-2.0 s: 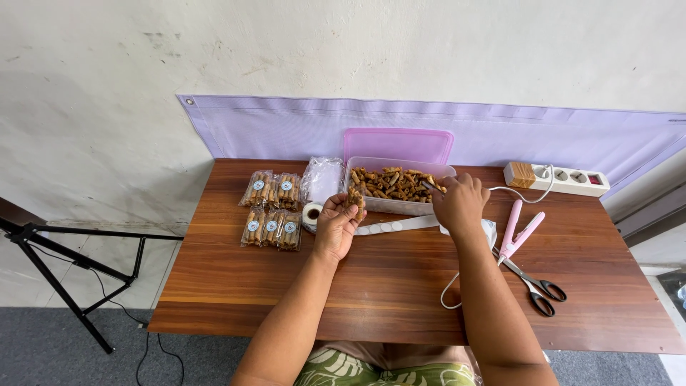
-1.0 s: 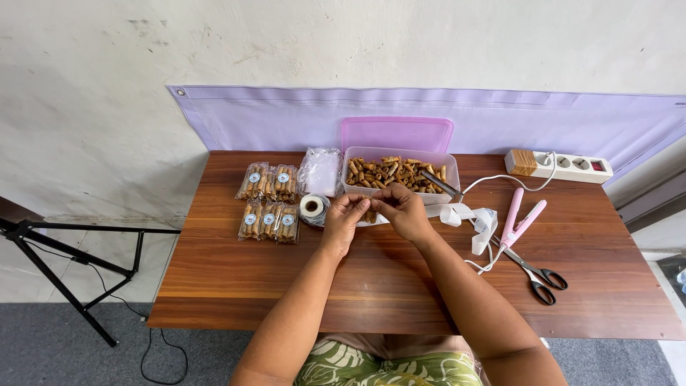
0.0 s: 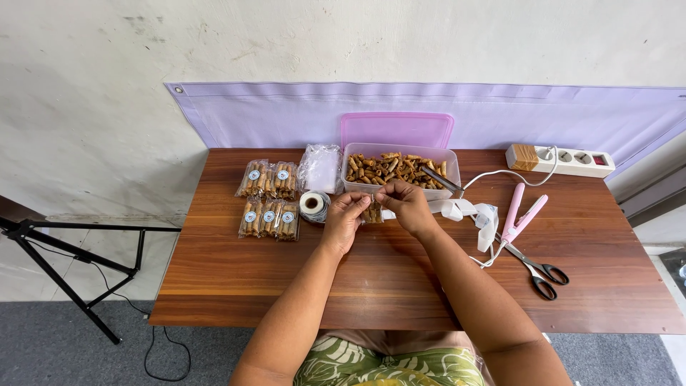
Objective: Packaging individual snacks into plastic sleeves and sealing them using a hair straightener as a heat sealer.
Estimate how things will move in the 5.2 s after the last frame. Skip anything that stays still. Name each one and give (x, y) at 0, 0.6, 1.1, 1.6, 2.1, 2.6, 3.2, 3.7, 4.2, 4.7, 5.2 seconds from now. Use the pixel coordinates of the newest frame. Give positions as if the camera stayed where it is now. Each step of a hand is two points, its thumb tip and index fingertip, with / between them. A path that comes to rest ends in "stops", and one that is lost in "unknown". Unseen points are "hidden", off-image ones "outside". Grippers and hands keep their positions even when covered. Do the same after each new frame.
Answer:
white sticker backing strip: (390, 214) (390, 214) (385, 216) (390, 235) (396, 226) stops
left hand: (368, 199)/(368, 195) (375, 206)/(367, 191) (377, 218)/(372, 208) (375, 217)/(364, 199) (374, 216)/(365, 200) (374, 217)/(366, 201) (374, 217)/(366, 200) (371, 211)/(364, 196) (367, 207)/(364, 197) (369, 207)/(369, 198) (467, 258)/(471, 243)
right hand: (376, 196)/(377, 196) (381, 190)/(381, 190) (386, 189)/(385, 190) (386, 193)/(385, 191) (389, 204)/(389, 194) (390, 201)/(395, 185) (390, 201)/(397, 184) (397, 207)/(404, 194) (396, 200)/(407, 200) (421, 193)/(427, 190) (513, 215)/(556, 210)

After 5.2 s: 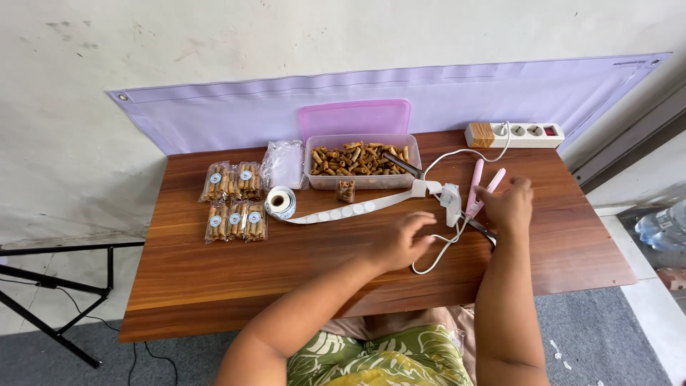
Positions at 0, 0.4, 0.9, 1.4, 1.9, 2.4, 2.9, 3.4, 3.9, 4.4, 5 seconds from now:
small clear sleeve of snack rolls: (345, 192) (345, 192) (345, 192) (345, 192) (347, 189) (352, 201) (342, 197) (348, 211) (348, 209) (352, 215) (348, 221)
pink hair straightener: (479, 190) (482, 188) (519, 167) (386, 164) (368, 178) (371, 178) (373, 185) (370, 199) (370, 199) (371, 201) (367, 204)
left hand: (432, 238)/(435, 223) (463, 232)/(458, 209) (418, 214)/(419, 194) (347, 200)/(326, 184) (348, 195)/(334, 184) (351, 194)/(345, 188) (348, 197)/(340, 187) (357, 205)/(349, 189) (355, 208)/(347, 189) (358, 211)/(350, 192) (352, 202)/(346, 195)
right hand: (475, 192)/(514, 183) (463, 197)/(497, 191) (494, 172)/(509, 173) (384, 187)/(389, 167) (358, 196)/(369, 178) (361, 200)/(370, 181) (371, 204)/(376, 182) (373, 220)/(374, 196) (375, 216)/(375, 201) (377, 213)/(375, 207) (372, 214)/(371, 207)

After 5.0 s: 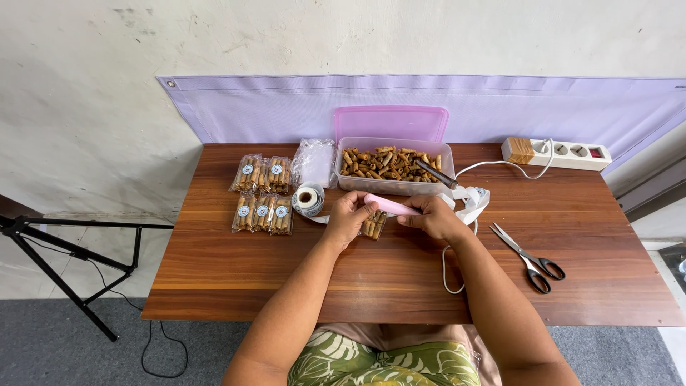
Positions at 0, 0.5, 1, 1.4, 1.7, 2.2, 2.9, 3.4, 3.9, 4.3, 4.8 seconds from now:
small clear sleeve of snack rolls: (373, 224) (367, 221) (366, 223) (365, 222) (367, 219) (368, 220) (371, 205) (372, 204) (373, 204) (376, 207) (381, 215)
pink hair straightener: (396, 208) (387, 205) (382, 204) (380, 206) (382, 205) (382, 206) (395, 202) (394, 201) (395, 199) (408, 195) (411, 192)
left hand: (379, 205)/(374, 197) (370, 200)/(366, 191) (372, 203)/(367, 193) (373, 204)/(367, 194) (378, 206)/(372, 194) (377, 206)/(370, 195) (379, 209)/(372, 197) (379, 210)/(373, 198) (379, 210)/(372, 200) (382, 209)/(375, 201) (387, 218)/(380, 208)
right hand: (398, 219)/(398, 212) (391, 212)/(392, 202) (388, 212)/(390, 206) (383, 211)/(384, 200) (384, 210)/(384, 200) (385, 212)/(385, 204) (396, 204)/(397, 203) (397, 205)/(397, 203) (398, 201)/(398, 200) (414, 186)/(404, 190) (394, 208)/(405, 193)

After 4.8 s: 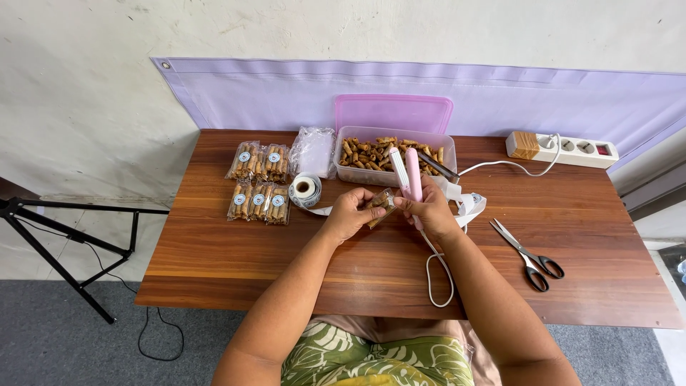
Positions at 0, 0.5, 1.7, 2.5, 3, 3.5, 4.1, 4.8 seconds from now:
pink hair straightener: (411, 184) (415, 183) (396, 194) stops
left hand: (385, 210)/(379, 200) (390, 218)/(385, 207) (379, 198)/(376, 190) stops
right hand: (393, 200)/(405, 185) (394, 201)/(405, 182) (393, 196)/(390, 196) (396, 197)/(396, 198) (397, 197)/(397, 198) (397, 198)/(397, 199) (396, 198)/(396, 198) (398, 194)/(395, 194)

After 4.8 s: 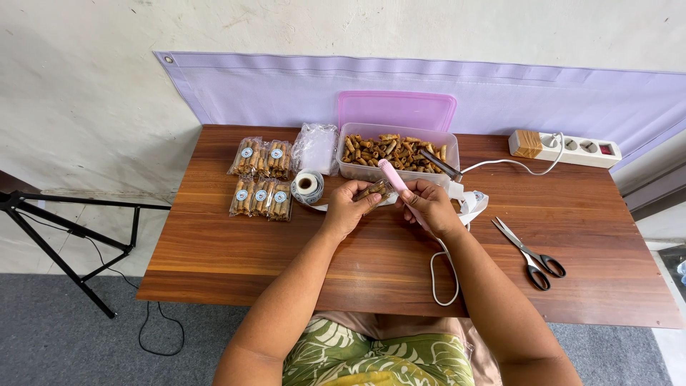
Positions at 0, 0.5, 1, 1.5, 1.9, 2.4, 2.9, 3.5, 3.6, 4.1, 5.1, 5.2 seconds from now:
small clear sleeve of snack rolls: (376, 193) (379, 200) (387, 204) (387, 206) (388, 207) (385, 200) (383, 200) (376, 193) (372, 198) (381, 202) (388, 204) (388, 204)
pink hair straightener: (401, 189) (416, 182) (419, 183) (420, 185) (419, 184) (418, 184) (421, 184) (411, 185) (412, 186) (412, 191) (416, 184) (416, 185)
left hand: (381, 194)/(376, 186) (384, 200)/(380, 191) (391, 208)/(387, 196) (392, 212)/(390, 201) (393, 214)/(391, 202) (388, 205)/(385, 193) (387, 204)/(384, 192) (381, 200)/(375, 188) (381, 202)/(376, 193) (385, 200)/(381, 198) (392, 210)/(387, 198) (392, 208)/(387, 197)
right hand: (401, 191)/(397, 190) (398, 198)/(407, 179) (395, 200)/(407, 185) (396, 198)/(405, 182) (396, 199)/(405, 183) (394, 202)/(405, 189) (398, 200)/(408, 185) (396, 207)/(400, 186) (398, 210)/(402, 189) (390, 211)/(398, 193) (392, 204)/(402, 182) (393, 204)/(403, 182)

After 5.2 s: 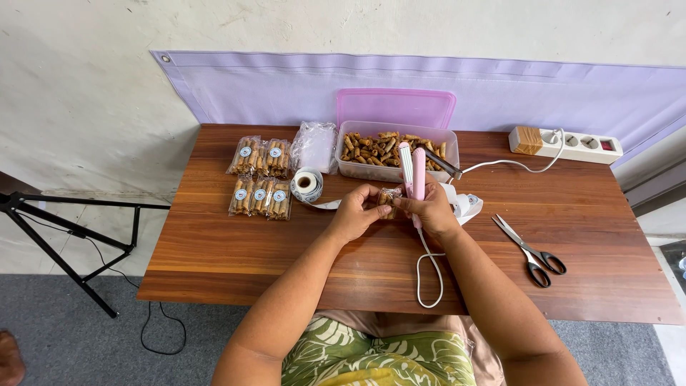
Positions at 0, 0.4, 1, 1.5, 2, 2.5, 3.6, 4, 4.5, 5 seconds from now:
pink hair straightener: (415, 182) (410, 184) (414, 183) (415, 183) (413, 186) (411, 186) (410, 186) (404, 189) (401, 189) (409, 182)
left hand: (391, 206)/(386, 195) (382, 193)/(381, 190) (381, 195)/(380, 192) (382, 193)/(383, 193) (377, 199)/(381, 198) (378, 196)/(381, 195) (384, 198)/(381, 199) stops

